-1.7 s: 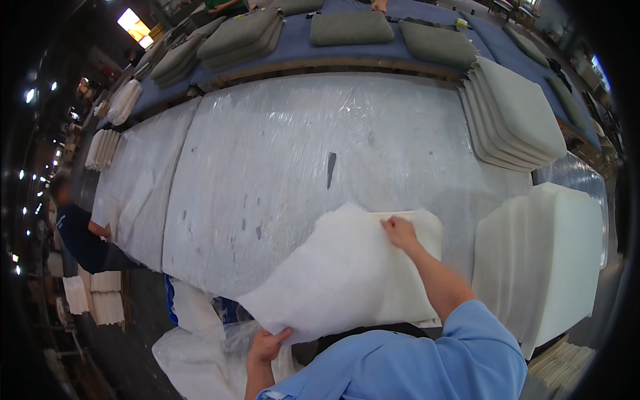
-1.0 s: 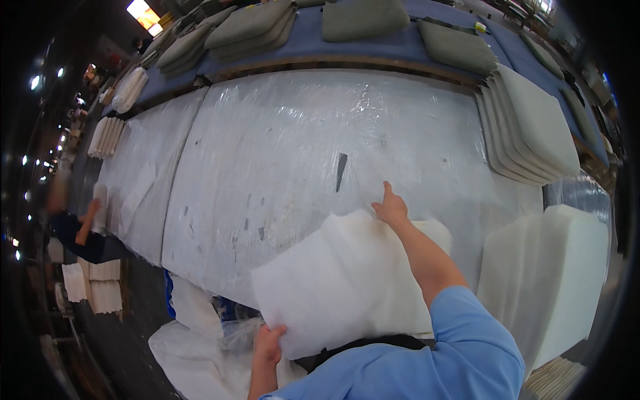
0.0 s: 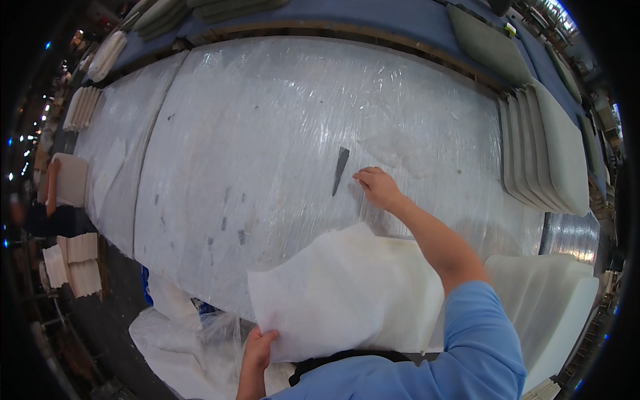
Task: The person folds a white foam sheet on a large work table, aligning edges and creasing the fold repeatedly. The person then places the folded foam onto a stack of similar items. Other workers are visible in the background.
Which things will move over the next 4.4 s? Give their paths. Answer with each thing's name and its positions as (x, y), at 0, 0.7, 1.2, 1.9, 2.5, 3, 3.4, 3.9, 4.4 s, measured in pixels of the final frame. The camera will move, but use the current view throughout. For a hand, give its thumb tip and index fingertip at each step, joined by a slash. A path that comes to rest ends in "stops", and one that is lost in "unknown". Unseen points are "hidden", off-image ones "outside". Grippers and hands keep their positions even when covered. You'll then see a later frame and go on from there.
thin white foam sheet: (320, 295) (322, 293) (322, 291) (330, 285) (344, 282) (349, 275) (346, 274) (336, 291) (335, 305)
small dark scrap: (398, 139) (398, 140) (400, 131) (371, 187) (468, 221) hidden hidden hidden hidden
left hand: (276, 334)/(277, 320) (276, 329)/(278, 316) (276, 329)/(278, 316) (274, 324)/(276, 311) (286, 322)/(289, 305) (298, 303)/(299, 287) (293, 313)/(292, 297) (285, 337)/(289, 322) (265, 300)/(285, 302)
right hand: (364, 183)/(355, 176) (395, 142)/(403, 138) (399, 137)/(405, 135) (371, 191)/(373, 189) (459, 219)/(460, 222) (538, 121)/(534, 123) (467, 180)/(471, 177) (452, 260)/(451, 255) (428, 280)/(426, 275)

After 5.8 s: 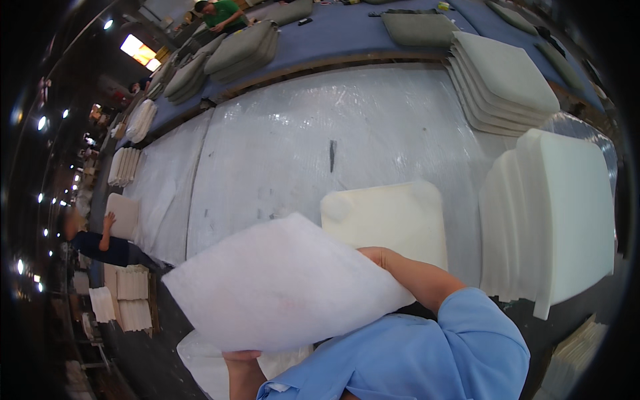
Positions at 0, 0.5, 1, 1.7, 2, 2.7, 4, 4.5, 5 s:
thin white foam sheet: (280, 285) (363, 211) (381, 216) (380, 229) (380, 232) (381, 232) (378, 227) stops
left hand: (258, 354)/(236, 308) (286, 219)/(284, 215) (324, 195)/(324, 196) (319, 261)/(321, 262) (327, 273)/(326, 273) (323, 276)/(324, 275) (315, 207)/(321, 216) (313, 197)/(312, 207) (314, 215)/(321, 221)
right hand: (335, 253)/(324, 261) (441, 178)/(443, 169) (434, 177)/(445, 175) (447, 249)/(450, 251) (448, 255)/(451, 260) (455, 249)/(456, 256) (448, 189)/(448, 200) (447, 175)/(449, 187) (445, 205)/(446, 212)

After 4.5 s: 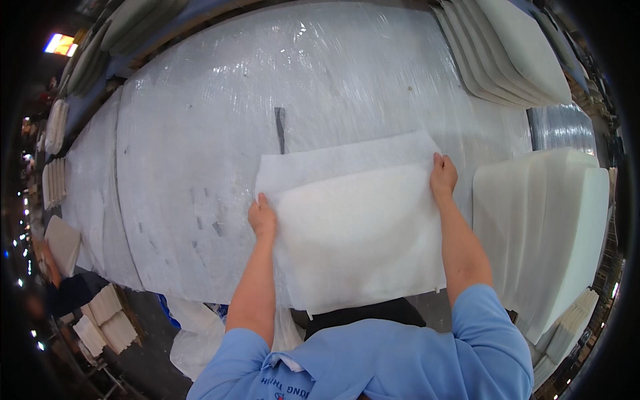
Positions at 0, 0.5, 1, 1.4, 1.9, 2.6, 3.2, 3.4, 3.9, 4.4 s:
left hand: (262, 192)/(262, 201) (268, 219)/(277, 221) (266, 217)/(272, 225) (281, 251)/(283, 250) (286, 278)/(289, 284) (276, 251)/(285, 251) (267, 228)/(281, 228) (266, 201)/(270, 206) (254, 203)/(255, 199) (257, 202)/(261, 201)
right hand: (436, 153)/(438, 166) (435, 193)/(434, 198) (444, 195)/(443, 199) (436, 230)/(435, 236) (446, 239)/(446, 242) (449, 211)/(442, 211) (445, 200)/(438, 204) (429, 170)/(428, 171) (446, 171)/(444, 171) (442, 168)/(440, 171)

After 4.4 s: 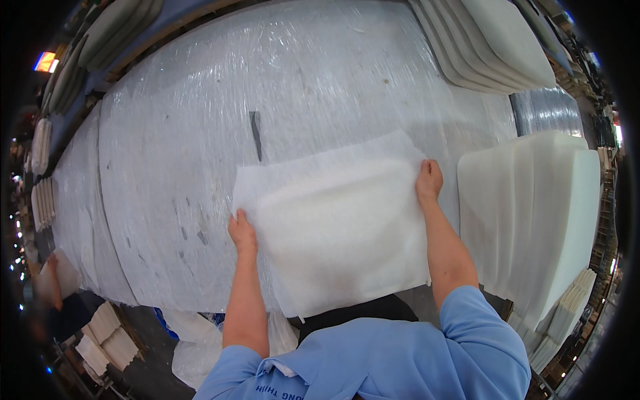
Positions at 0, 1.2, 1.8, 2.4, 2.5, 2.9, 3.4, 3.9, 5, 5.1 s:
left hand: (238, 207)/(243, 206) (251, 227)/(259, 230) (268, 260)/(266, 260) (286, 290)/(286, 284) (285, 289)/(285, 285) (270, 279)/(278, 281) (262, 256)/(269, 261) (264, 257)/(269, 261) (275, 269)/(286, 268) (273, 268)/(286, 267)
right hand: (425, 158)/(423, 161) (429, 186)/(424, 187) (427, 231)/(427, 236) (434, 233)/(434, 238) (433, 233)/(433, 238) (435, 230)/(431, 230) (430, 221)/(431, 229) (426, 222)/(428, 228) (424, 232)/(417, 239) (425, 230)/(415, 238)

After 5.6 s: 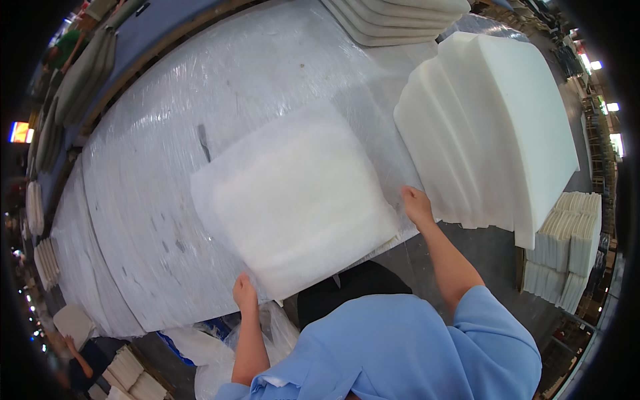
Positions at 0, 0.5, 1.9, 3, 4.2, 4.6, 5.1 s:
left hand: (245, 268)/(250, 274) (256, 268)/(268, 274) (218, 232)/(225, 234) (207, 221)/(219, 225) (212, 210)/(220, 215) (215, 229)/(217, 228) (216, 209)/(235, 216)
right hand: (397, 188)/(397, 197) (383, 198)/(386, 211) (371, 150)/(372, 152) (353, 130)/(354, 142) (353, 131)/(357, 136) (357, 140)/(358, 139) (352, 129)/(352, 146)

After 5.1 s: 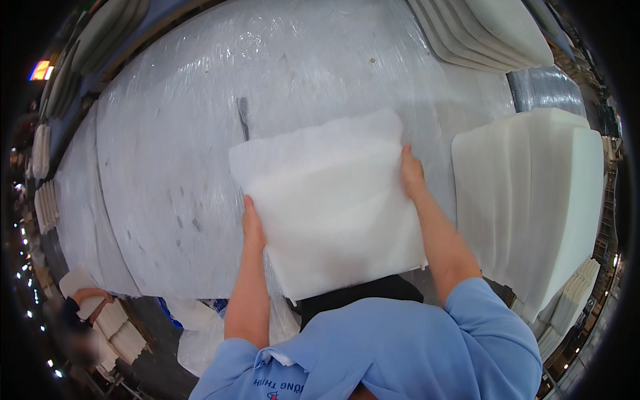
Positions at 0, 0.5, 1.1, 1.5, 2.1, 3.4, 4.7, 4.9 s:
thin white foam sheet: (328, 205) (332, 209) (334, 206) (334, 204) (333, 204) (258, 255) (247, 321) (252, 324)
cream foam cushion pad: (332, 218) (337, 218) (338, 212) (338, 209) (337, 210) (263, 254) (269, 310) (267, 316)
left hand: (245, 195)/(262, 202) (260, 228)/(270, 236) (270, 254)/(280, 255) (293, 278)/(278, 269) (311, 270)/(283, 257) (182, 287)/(189, 262) (244, 321)/(202, 319) (248, 319)/(207, 314)
right hand: (406, 143)/(399, 158) (411, 171)/(407, 179) (421, 194)/(412, 201) (415, 225)/(420, 216) (375, 249)/(377, 227) (350, 290)/(348, 275) (255, 298)/(259, 301) (244, 319)/(249, 310)

